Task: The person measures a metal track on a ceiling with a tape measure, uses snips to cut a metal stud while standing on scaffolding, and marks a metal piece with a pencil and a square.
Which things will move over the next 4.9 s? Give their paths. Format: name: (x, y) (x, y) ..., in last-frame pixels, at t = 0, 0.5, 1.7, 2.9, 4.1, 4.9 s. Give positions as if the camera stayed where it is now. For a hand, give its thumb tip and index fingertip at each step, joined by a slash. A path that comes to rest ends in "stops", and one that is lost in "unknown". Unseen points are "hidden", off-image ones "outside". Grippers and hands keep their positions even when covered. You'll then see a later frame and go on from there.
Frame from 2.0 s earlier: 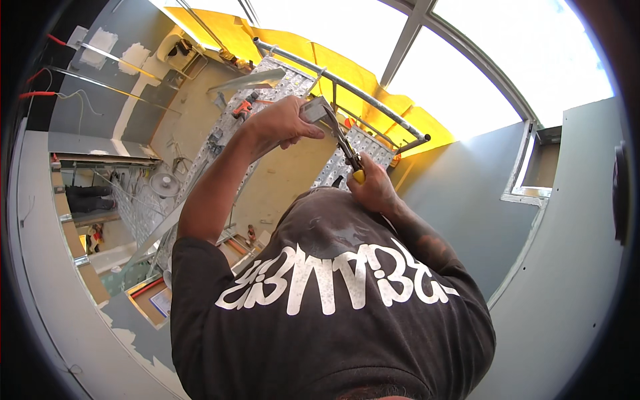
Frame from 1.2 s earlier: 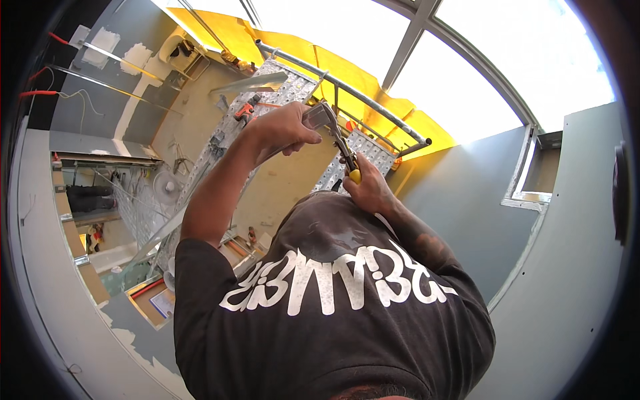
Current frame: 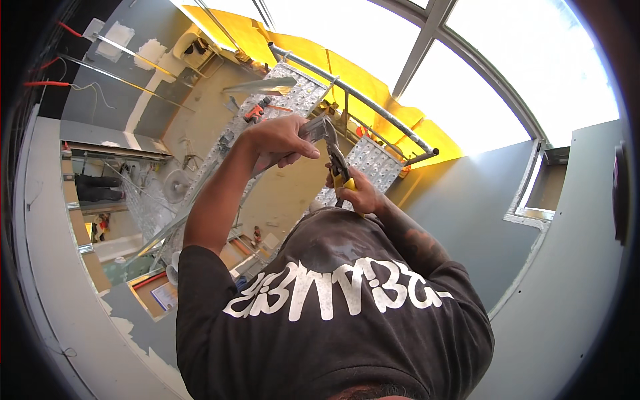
long silver metal track: (182, 215) (187, 215) (213, 212) (205, 224) (218, 223) (216, 223)
yellow-handled tin snips: (338, 162) (375, 128) (379, 161) (373, 147) (373, 142) (377, 146)
left hand: (317, 157)/(302, 149) (319, 161)/(306, 154) (340, 136)/(335, 160) (340, 176)/(342, 168) (337, 183)/(342, 173) (340, 176)/(334, 164)
right hand: (340, 193)/(329, 169) (363, 159)/(365, 139) (386, 190)/(391, 172) (354, 158)/(357, 149) (356, 160)/(360, 150) (361, 172)/(364, 157)

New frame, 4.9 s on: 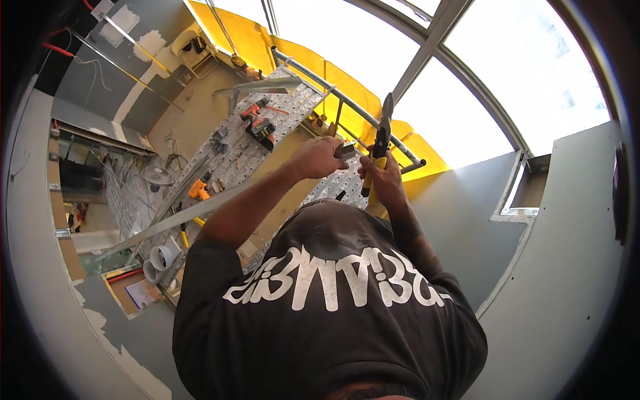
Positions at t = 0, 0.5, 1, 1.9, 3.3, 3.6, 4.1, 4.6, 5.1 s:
long silver metal track: (215, 203) (204, 188) (221, 184) (220, 180) (222, 181) (222, 182) (213, 196) (201, 206) (222, 200)
yellow-handled tin snips: (381, 142) (397, 158) (384, 149) (369, 178) (370, 181) (370, 183) (394, 177) (416, 175) (395, 177)
left hand: (346, 165)/(340, 154) (345, 148)/(337, 140) (349, 149)/(346, 142) (346, 135)/(341, 136) (347, 136)/(341, 134) (348, 137)/(342, 134) (348, 146)/(344, 146) (347, 163)/(338, 144) (325, 178)/(330, 165)
right hand: (365, 164)/(367, 151) (384, 185)/(386, 164) (372, 169)/(376, 154) (368, 204)/(375, 190) (371, 209)/(377, 188) (372, 209)/(375, 190) (400, 207)/(404, 178) (409, 198)/(409, 176) (418, 199)/(404, 172)

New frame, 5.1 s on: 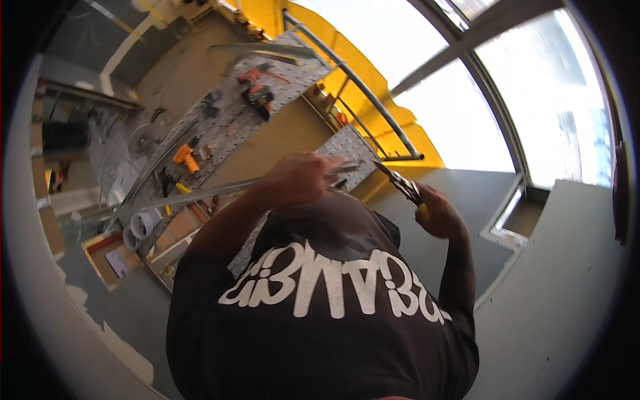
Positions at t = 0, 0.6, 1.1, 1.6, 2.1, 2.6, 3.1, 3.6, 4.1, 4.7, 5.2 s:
long silver metal track: (215, 191) (212, 202) (212, 207) (210, 207) (185, 203) (149, 203) (156, 167) (185, 147) (207, 155) (201, 134) (209, 135)
yellow-handled tin snips: (403, 185) (404, 187) (403, 183) (405, 181) (389, 169) (341, 153) (370, 144) (383, 148) (359, 134) (372, 112) (350, 110)
left hand: (334, 179)/(339, 163) (335, 197)/(343, 176) (335, 200)/(341, 180) (333, 201)/(339, 179) (324, 191)/(317, 165) (312, 153)/(289, 144) (317, 107)/(304, 104) (332, 110)/(326, 96) (333, 130)/(331, 112) (322, 116)/(323, 93) (315, 123)/(320, 96)
right hand: (421, 212)/(414, 183) (438, 207)/(417, 173) (442, 200)/(417, 171) (445, 197)/(419, 169) (408, 191)/(387, 164) (343, 184)/(326, 164) (368, 180)/(357, 155) (373, 169)/(372, 159) (348, 154)/(347, 140) (363, 139)/(370, 114) (349, 138)/(349, 110)

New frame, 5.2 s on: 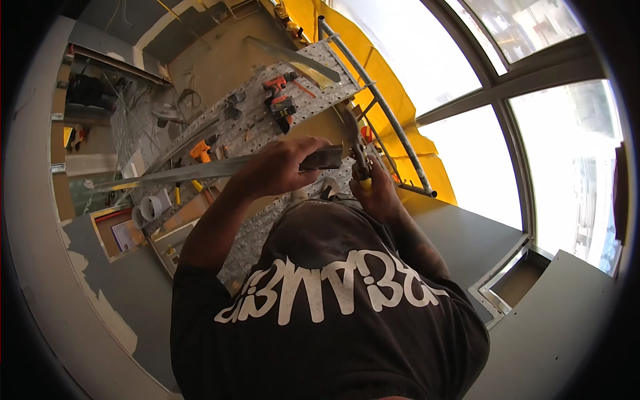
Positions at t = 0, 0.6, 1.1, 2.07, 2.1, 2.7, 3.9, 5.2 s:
long silver metal track: (212, 170) (206, 169) (196, 172) (167, 201) (168, 199) (191, 182) (276, 183) (236, 178)
yellow-handled tin snips: (359, 155) (375, 146) (396, 169) (440, 225) (443, 222) (413, 197) (332, 178) (351, 167)
left hand: (316, 172)/(326, 144) (332, 172)/(337, 142) (349, 169)/(343, 154) (124, 191)/(130, 186) (126, 187)/(131, 184) (162, 171)/(170, 174) (191, 180)/(199, 181) (249, 169)/(250, 175)
right hand: (353, 184)/(358, 155) (359, 178)/(357, 163) (326, 179)/(324, 168) (425, 217)/(440, 210) (430, 217)/(445, 211) (388, 201)/(409, 190) (350, 187)/(348, 178) (356, 177)/(357, 157)

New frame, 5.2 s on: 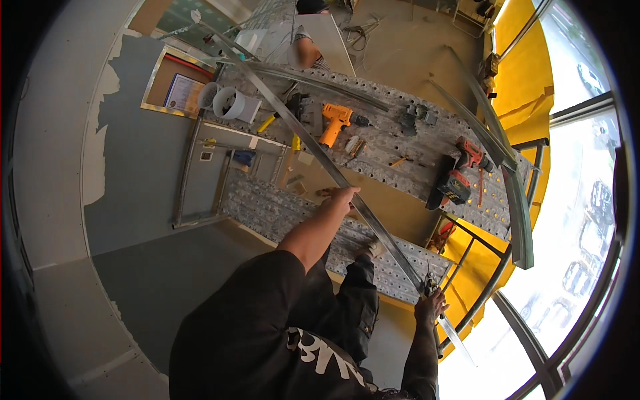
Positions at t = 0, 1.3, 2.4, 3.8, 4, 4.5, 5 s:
yellow-handled tin snips: (429, 288) (414, 206) (427, 162) (420, 161) (422, 160) (429, 164) (429, 164)
orange and black tape measure: (355, 146) (355, 146) (355, 146) (345, 157) (308, 195) (288, 262) (294, 288)
short orange pencil: (398, 162) (398, 162) (398, 162) (398, 162) (398, 162) (398, 162) (397, 136)
left hand: (358, 186)/(352, 190) (346, 200)/(347, 201) (285, 253)/(285, 255) (349, 169)/(346, 146) (315, 207)/(305, 185) (282, 262)/(291, 254) (297, 274)/(302, 280)
right hand: (422, 300)/(441, 288) (396, 218)/(424, 203) (404, 169)/(405, 169) (391, 173)/(406, 173) (398, 168)/(414, 167) (440, 187)/(443, 185) (404, 141)/(407, 140)

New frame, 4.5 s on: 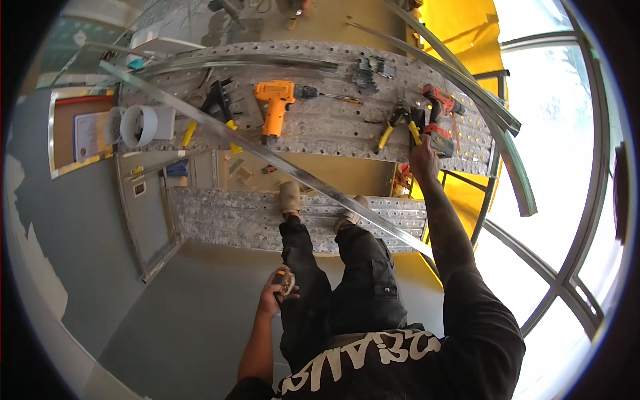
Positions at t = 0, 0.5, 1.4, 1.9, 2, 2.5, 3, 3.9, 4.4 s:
long silver metal track: (276, 160) (276, 160) (278, 166) (283, 167) (301, 175) (307, 184) (303, 173) (352, 200) (352, 200)
orange and black tape measure: (284, 283) (305, 307) (294, 186) (291, 180) (293, 174) (283, 166) (285, 226) (291, 244) (355, 243)
left hand: (277, 285)/(280, 269) (299, 290)/(305, 292) (286, 169)/(289, 174) (285, 158)/(287, 164) (284, 154)/(285, 160) (280, 145)/(283, 151) (284, 202)/(287, 209) (285, 249)/(293, 236) (357, 244)/(349, 237)
right hand: (418, 145)/(419, 141) (361, 100)/(363, 98) (365, 222)/(368, 214) (362, 230)/(371, 222) (364, 227)/(371, 215) (367, 212)/(375, 214) (368, 213)/(369, 212) (384, 287)/(383, 287) (399, 260)/(386, 263)

